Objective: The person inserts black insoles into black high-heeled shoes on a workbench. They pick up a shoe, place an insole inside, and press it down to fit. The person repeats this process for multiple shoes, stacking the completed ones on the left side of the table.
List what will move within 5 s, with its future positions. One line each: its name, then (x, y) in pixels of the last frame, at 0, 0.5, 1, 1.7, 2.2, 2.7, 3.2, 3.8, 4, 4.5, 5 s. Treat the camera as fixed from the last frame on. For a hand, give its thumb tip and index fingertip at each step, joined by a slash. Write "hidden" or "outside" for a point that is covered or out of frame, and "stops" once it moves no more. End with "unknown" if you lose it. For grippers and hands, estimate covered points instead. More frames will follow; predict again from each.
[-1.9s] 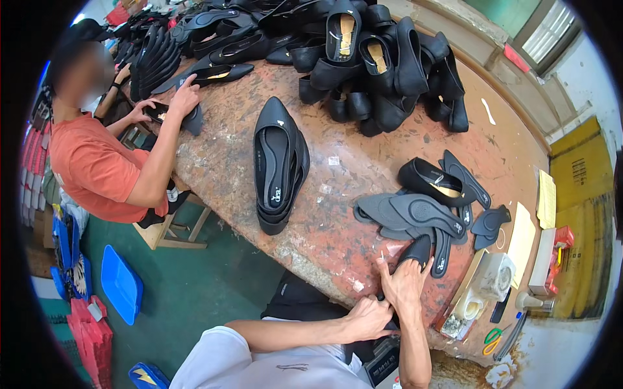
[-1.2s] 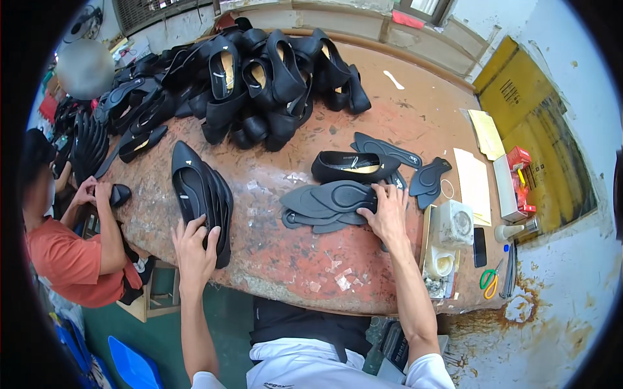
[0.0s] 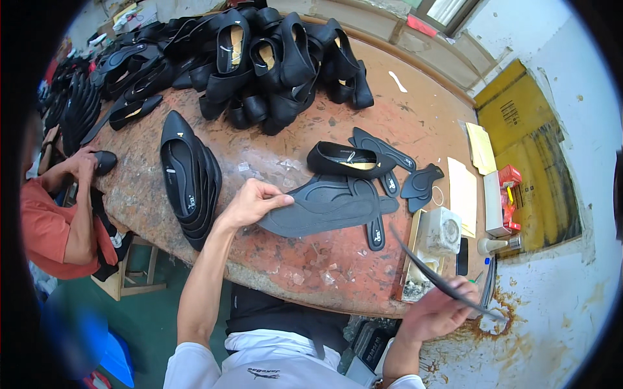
black pointed shoe: (350, 160) (352, 161) (317, 272) (314, 273) (317, 276) (345, 264) (349, 255) (358, 246) (365, 240) (146, 125) (191, 142)
black insole: (443, 280) (311, 256) (344, 298) (314, 276) (316, 280) (340, 275) (349, 263) hidden hidden hidden hidden
black insole: (316, 214) (292, 208) (292, 208) (292, 208) (292, 208) (292, 208) (292, 208) (292, 208) (292, 208) (290, 201) (313, 219)
left hand: (290, 202)/(285, 204) (328, 171)/(327, 159) (281, 290)/(281, 271) (285, 297)/(272, 267) (291, 297)/(277, 276) (321, 327)/(317, 309) (344, 318)/(343, 301) (348, 311)/(344, 297) (361, 306)/(354, 283) (190, 193)/(180, 188) (220, 186)/(208, 160)
right hand: (457, 300)/(456, 293) (322, 284)/(332, 265) (347, 318)/(359, 303) (305, 289)/(306, 281) (326, 288)/(351, 268) (342, 272)/(348, 256) (304, 296)/(346, 264) (327, 262)/(355, 248) (336, 244)/(359, 249) (319, 210)/(344, 189) (341, 250)/(345, 241)

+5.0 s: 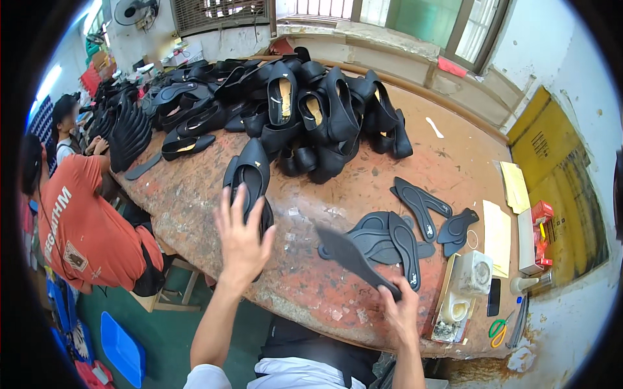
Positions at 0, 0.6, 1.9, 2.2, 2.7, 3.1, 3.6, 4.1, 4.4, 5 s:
black pointed shoe: (340, 105) (381, 182) (359, 307) (357, 309) (385, 290) (382, 286) (386, 281) (315, 222) (244, 165) hidden
stack of nested black shoes: (245, 204) (245, 204) (245, 204) (245, 204) (245, 204) (245, 204) (245, 204) (245, 204) (249, 193) (288, 219)
black insole: (356, 261) (433, 342) (358, 323) (354, 322) (381, 320) (375, 304) hidden hidden hidden hidden
left hand: (276, 225)/(266, 201) (370, 226)/(351, 203) (331, 334)/(322, 314) (332, 334)/(322, 314) (367, 355)/(371, 342) (371, 352)/(375, 328) (377, 355)/(372, 337) (323, 301)/(313, 291) (266, 225)/(260, 206) (263, 232)/(252, 229)
right hand: (380, 289)/(384, 281) (440, 346)/(447, 334) (361, 324)/(380, 306) (365, 323)/(388, 306) (368, 340)/(376, 323) (343, 330)/(380, 299) (350, 301)/(385, 283) (370, 314)/(376, 282) (241, 232)/(246, 213) (295, 244)/(308, 241)

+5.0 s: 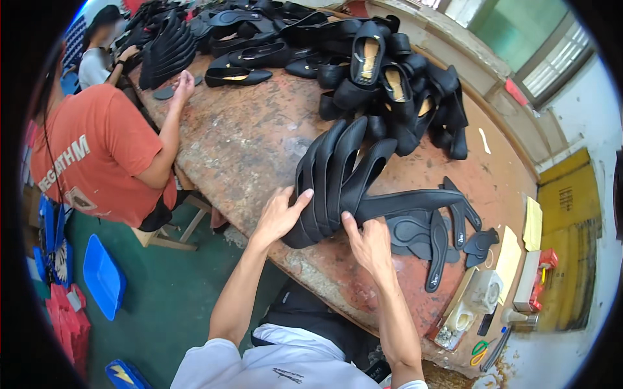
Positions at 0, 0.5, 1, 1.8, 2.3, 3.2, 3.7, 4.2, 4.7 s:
stack of nested black shoes: (336, 185) (336, 195) (325, 210) (282, 139) (273, 150) stops
black pointed shoe: hidden hidden hidden hidden hidden hidden (402, 272) (384, 302) (379, 300)
black pointed shoe: hidden hidden hidden hidden (420, 116) (410, 174) (403, 203) stops
black pointed shoe: hidden hidden hidden hidden hidden (391, 140) (386, 166) stops
black insole: (437, 249) (437, 249) (437, 249) (437, 249) (449, 245) (426, 322) (448, 332) (382, 305) (375, 304)
left hand: (310, 192)/(292, 185) (301, 213)/(284, 180) (294, 210)/(286, 182) (254, 210)/(232, 185) (411, 263)/(422, 233) (390, 202)/(377, 195) (363, 301)/(360, 289) (343, 307)/(342, 274) (345, 309)/(344, 284)
right hand: (344, 215)/(354, 215) (331, 223)/(327, 222) (307, 239)/(315, 224) (232, 191)/(242, 174) (438, 267)/(445, 262) (443, 319)/(444, 312) (439, 342)/(449, 328) (369, 313)/(373, 305) (358, 306)/(362, 297)

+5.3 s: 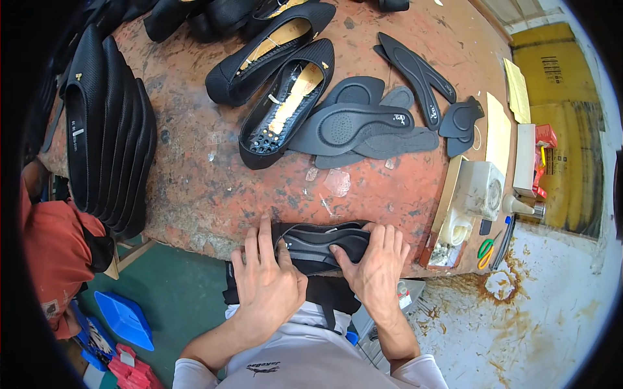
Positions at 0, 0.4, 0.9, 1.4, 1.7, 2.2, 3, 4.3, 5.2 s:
black pointed shoe: (326, 247) (365, 199) (360, 202) (359, 190) (362, 187) (261, 196) (182, 165) stops
black pointed shoe: (287, 104) (287, 104) (287, 104) (287, 104) (287, 104) (287, 104) (287, 104) (338, 236) (326, 236)
black insole: (321, 249) (357, 230) (360, 210) hidden hidden hidden (183, 181) stops
black insole: (411, 79) (411, 79) (411, 79) (411, 79) (411, 79) (411, 79) (498, 88) (345, 237) (321, 240)
left hand: (290, 270)/(276, 243) (341, 295)/(343, 277) (357, 279)/(355, 250) (348, 278)/(341, 251) (356, 279)/(347, 252) (293, 295)/(282, 272) (402, 175)/(423, 134) (291, 264)/(263, 230) (297, 262)/(277, 236)
right hand: (340, 249)/(366, 230) (356, 245)/(362, 229) (318, 265)/(361, 218) (315, 214)/(359, 177) (316, 210)/(365, 174) (427, 151)/(425, 128) (493, 115)/(495, 109) (339, 256)/(335, 244) (327, 252)/(337, 226)

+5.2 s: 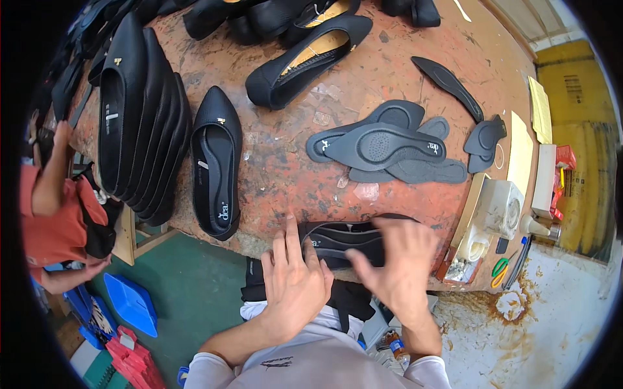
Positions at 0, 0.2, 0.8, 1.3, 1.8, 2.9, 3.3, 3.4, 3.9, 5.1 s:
black pointed shoe: (350, 243) (356, 242) (399, 207) (400, 202) (402, 201) (208, 155) stops
black pointed shoe: (307, 61) (307, 61) (307, 61) (307, 61) (307, 61) (307, 61) (307, 61) (307, 61) (337, 83) (355, 245)
black insole: (346, 246) (354, 244) (386, 236) (396, 211) hidden (208, 170) stops
black insole: (384, 146) (384, 146) (384, 146) (384, 146) (384, 146) (418, 124) (392, 196) (492, 204) (463, 285) (360, 243)
left hand: (319, 266)/(302, 239) (320, 269)/(303, 240) (366, 291)/(369, 271) (383, 280)/(386, 246) (380, 281)/(376, 253) (382, 171)/(382, 153) (399, 135)/(392, 131) (395, 129)/(394, 120) (316, 146)/(300, 103) (317, 268)/(300, 238)
right hand: (350, 259)/(362, 234) (370, 248)/(402, 225) (370, 263)/(390, 235) (339, 247)/(394, 206) (353, 216)/(396, 195) (405, 137)/(408, 134) (428, 201)/(437, 191) (459, 220)/(476, 217) (453, 281)/(468, 267) (327, 258)/(329, 245)

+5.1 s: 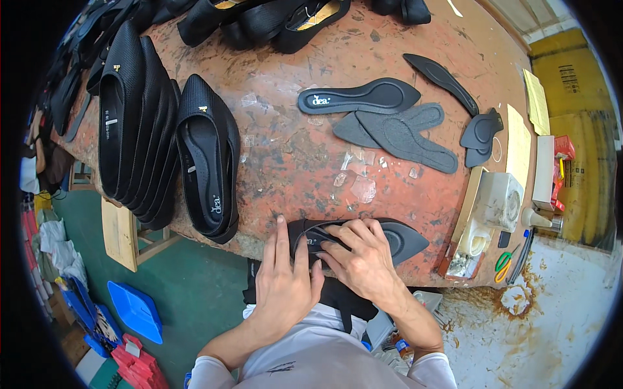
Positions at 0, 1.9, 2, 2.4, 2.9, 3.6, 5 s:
black pointed shoe: (352, 243) (390, 200) (391, 199) (383, 208) (191, 136) (194, 144) (194, 144)
black pointed shoe: (311, 21) (311, 21) (311, 21) (311, 21) (311, 21) (311, 21) (360, 252)
black insole: (358, 241) (390, 214) (386, 213) hidden hidden (196, 159) (196, 159)
black insole: (358, 97) (358, 97) (358, 97) (358, 97) (358, 97) (424, 107) (359, 248)
left hand: (317, 269)/(299, 239) (385, 278)/(382, 244) (383, 278)/(380, 246) (375, 286)/(371, 260) (220, 204)/(204, 190) (416, 165)/(416, 129) (309, 268)/(290, 237)
right hand: (326, 258)/(327, 245) (338, 238)/(387, 208) (343, 224)/(389, 200) (355, 223)/(372, 201) (386, 133)/(391, 107) (433, 142)/(435, 134) (341, 271)/(341, 257)

